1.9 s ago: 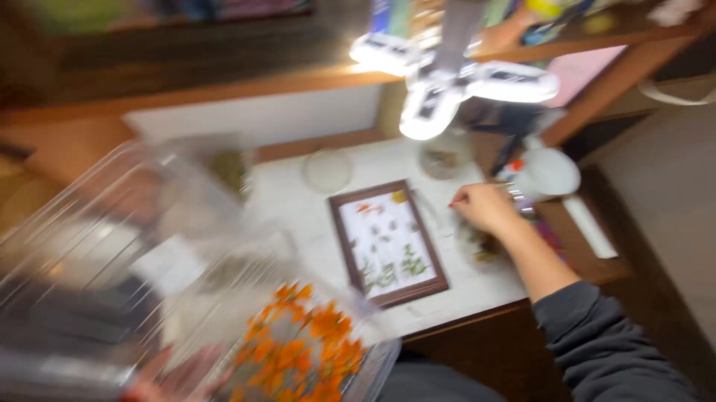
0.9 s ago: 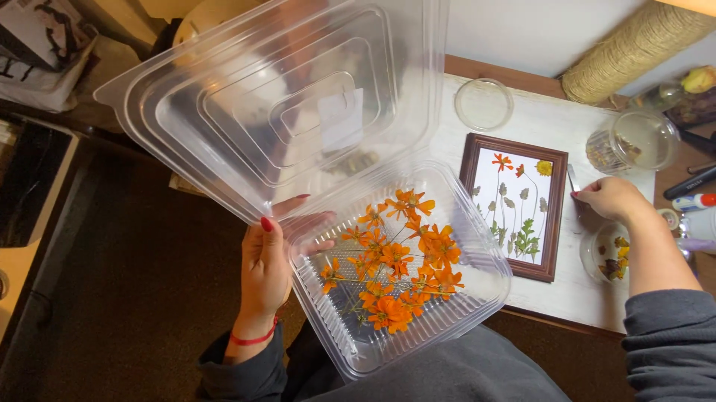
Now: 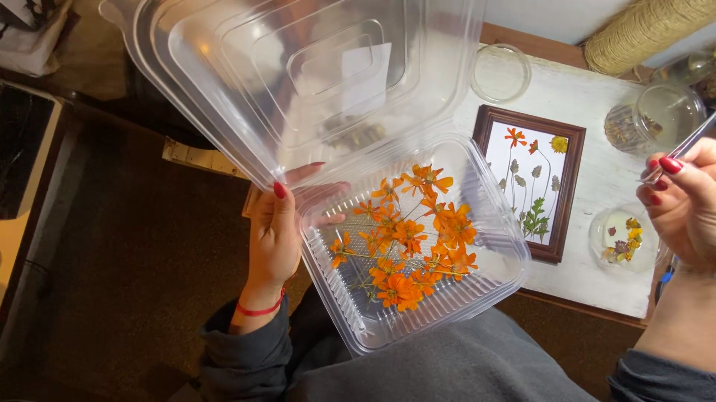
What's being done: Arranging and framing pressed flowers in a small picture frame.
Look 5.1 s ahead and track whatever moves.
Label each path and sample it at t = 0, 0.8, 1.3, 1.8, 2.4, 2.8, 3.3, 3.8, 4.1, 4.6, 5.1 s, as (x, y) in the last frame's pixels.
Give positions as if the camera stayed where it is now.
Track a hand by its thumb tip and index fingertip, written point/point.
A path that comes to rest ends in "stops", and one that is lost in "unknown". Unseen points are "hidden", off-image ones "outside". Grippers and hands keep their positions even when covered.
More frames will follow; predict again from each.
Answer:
large clear clamshell box of orange flowers: (380, 195) (394, 201) (386, 192) (394, 190) (327, 195) (317, 195) (312, 192) (315, 188) stops
metal tweezers: (682, 147) (458, 163) (421, 170) (422, 173) (575, 107) (533, 130) (531, 136) (530, 139) (527, 142) (526, 139) (524, 135)
small pressed orange flower: hidden (368, 207) (368, 207) (372, 207) (502, 157) (501, 162) (497, 164) (495, 164) (493, 170) (491, 164) (493, 163)
left hand: (279, 183)/(318, 164) (293, 181)/(328, 161) (292, 181)/(325, 160) (298, 182)/(330, 162) (245, 204)/(275, 187) (221, 216)/(252, 201) (215, 216)/(243, 204) (213, 211)/(243, 201) (216, 209)/(244, 200) (219, 210)/(247, 199) (219, 206)/(250, 198)
right hand: (671, 166)/(682, 183) (441, 193)/(442, 184) (402, 192)/(411, 179) (405, 195)/(410, 185) (544, 134)/(550, 127) (526, 146)/(526, 138) (522, 150)/(523, 147) (520, 152)/(523, 149) (518, 155)/(523, 153) (517, 152)/(524, 151) (517, 149)/(525, 147)

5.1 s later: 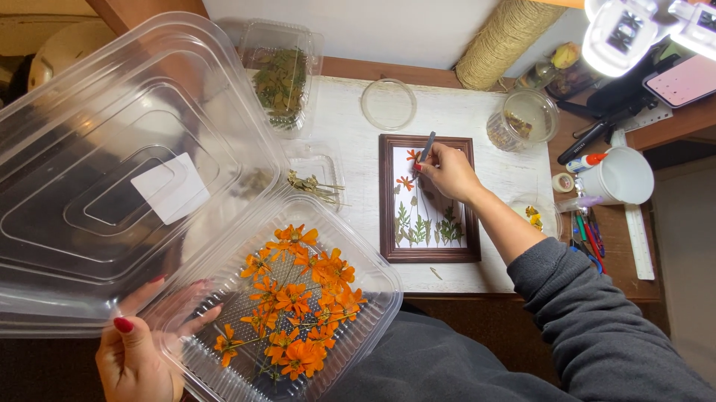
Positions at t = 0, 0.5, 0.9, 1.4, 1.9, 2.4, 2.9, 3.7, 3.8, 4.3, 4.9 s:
large clear clamshell box of orange flowers: (235, 251) (236, 249) (246, 247) (274, 235) (276, 258) (217, 306) (187, 302) (223, 273) (233, 267) (283, 280) (240, 301)
metal tweezers: (424, 154) (423, 155) (432, 152) (478, 156) (427, 258) (362, 302) (355, 258) (356, 253) (432, 206) (373, 233) hidden
left hand: (121, 309)/(161, 285) (123, 310)/(162, 280) (138, 299)/(171, 274) (159, 290)/(189, 264) (178, 279)/(215, 252) (176, 274)/(214, 244) (167, 272)/(207, 240) (174, 264)/(211, 236) (177, 273)/(208, 247) unknown
right hand: (420, 167)/(427, 164) (421, 168)/(428, 165) (426, 165)/(430, 158) (458, 176)/(457, 172) (415, 274)/(422, 267) (355, 323)/(356, 314) (344, 276)/(344, 262) (350, 259)/(343, 247) (414, 222)/(407, 214) (379, 244)/(361, 253) (320, 299)/(311, 285)

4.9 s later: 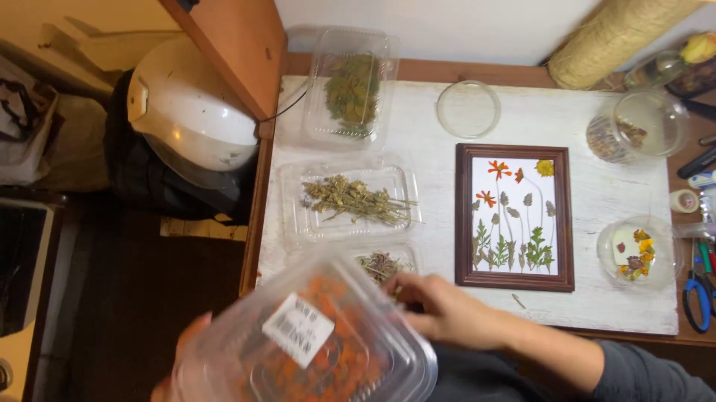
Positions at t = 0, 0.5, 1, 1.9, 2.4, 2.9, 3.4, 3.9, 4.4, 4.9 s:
large clear clamshell box of orange flowers: (311, 344) (349, 103) (348, 85) (338, 107) (338, 107) (338, 107) hidden hidden hidden hidden
metal tweezers: hidden hidden hidden (418, 262) (397, 263) (372, 237) outside outside outside outside
left hand: (170, 392)/(205, 325) (259, 158)/(273, 131) (296, 96)/(286, 86) (267, 251)/(268, 239) (277, 312)/(280, 299) outside/(244, 397) outside outside outside outside
right hand: (387, 320)/(378, 301) (439, 107)/(436, 94) (443, 46)/(441, 60) (416, 273)/(421, 261) (393, 271)/(402, 265) (358, 254)/(374, 252) outside outside outside outside

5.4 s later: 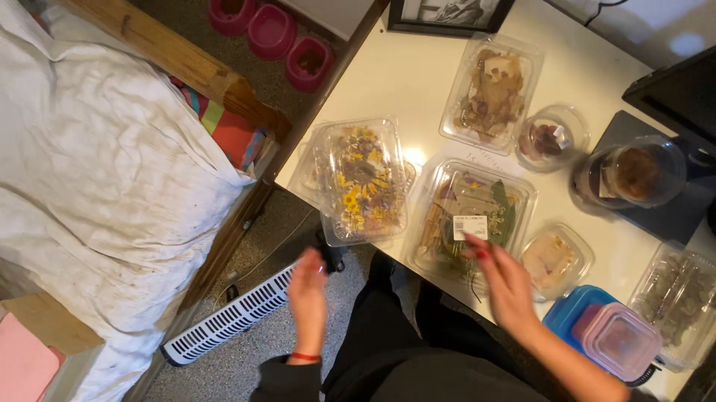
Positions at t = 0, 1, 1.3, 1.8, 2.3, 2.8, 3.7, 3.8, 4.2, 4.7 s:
metal tweezers: (464, 240) (411, 241) hidden hidden hidden hidden (424, 111) (427, 106) (441, 129) (432, 145)
clear clamshell box of yellow and purple flowers: (361, 179) (356, 214) (364, 223) (342, 232) (328, 237) (336, 225) (350, 229) (352, 227) (351, 225) (340, 229)
left hand: (324, 271)/(323, 252) (338, 274)/(308, 254) (333, 270)/(332, 258) (340, 283)/(341, 284) (341, 292)/(340, 289) (357, 274)/(363, 271) (356, 295)/(363, 294) (354, 295)/(362, 295) (327, 299)/(334, 300) (335, 294)/(339, 294)
right hand: (482, 254)/(469, 239) (406, 246)/(398, 234) (393, 250)/(396, 238) (351, 300)/(344, 286) (357, 295)/(344, 283) (369, 275)/(358, 266) (405, 122)/(409, 117) (412, 119)/(416, 117) (429, 145)/(432, 144) (410, 168)/(413, 165)

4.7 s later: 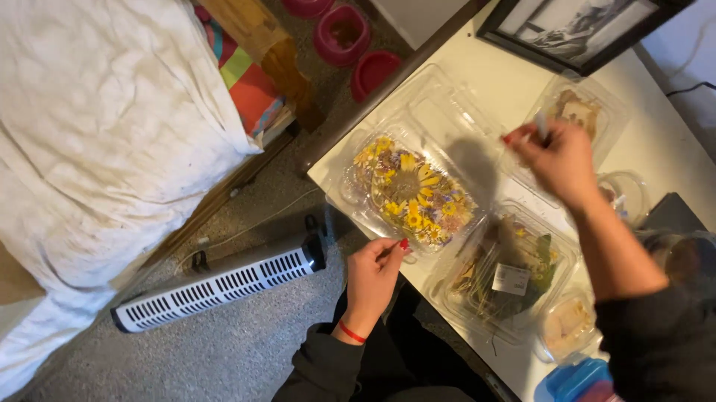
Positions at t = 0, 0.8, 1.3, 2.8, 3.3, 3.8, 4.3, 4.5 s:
metal tweezers: (543, 127) (376, 184) (404, 170) (518, 259) (552, 299) outside hidden hidden
clear clamshell box of yellow and purple flowers: (414, 184) (412, 170) (422, 180) (422, 180) (422, 180) (422, 180) hidden hidden
thin curved dried stem: hidden hidden hidden (469, 257) (502, 279) (574, 382) outside outside
left hand: (402, 246)/(402, 247) (404, 246)/(403, 248) (398, 247)/(398, 252) (457, 263)/(459, 252) (489, 283)/(487, 274) (568, 367)/(567, 348) outside outside
right hand: (510, 144)/(510, 141) (370, 195)/(385, 190) (392, 193)/(400, 190) (483, 259)/(477, 262) (512, 290)/(506, 289) (590, 400)/(582, 396) outside outside

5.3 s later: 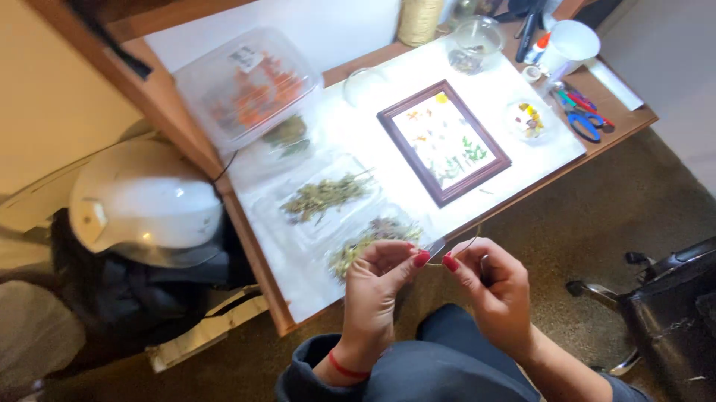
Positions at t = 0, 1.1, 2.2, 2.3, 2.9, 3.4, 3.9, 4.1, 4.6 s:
metal tweezers: hidden (473, 142) (446, 149) (444, 149) (420, 142) (421, 122) (418, 120) (418, 124) (409, 141)
thin curved dried stem: (439, 262) (454, 171) (425, 180) (425, 181) (411, 170) (398, 174) (400, 166) (394, 166) (399, 180)
left hand: (418, 257)/(412, 246) (403, 181)/(388, 180) (424, 176)/(424, 178) (424, 177)/(424, 178) (418, 178)/(414, 175) (408, 184)/(402, 183) (407, 179)/(403, 179) (402, 178)/(398, 179) (404, 193)/(395, 197)
right hand: (451, 263)/(452, 264) (461, 158)/(461, 163) (437, 163)/(431, 166) (434, 163)/(430, 167) (413, 157)/(411, 162) (412, 114)/(409, 131) (416, 118)/(408, 124) (418, 128)/(408, 125) (408, 150)/(408, 147)

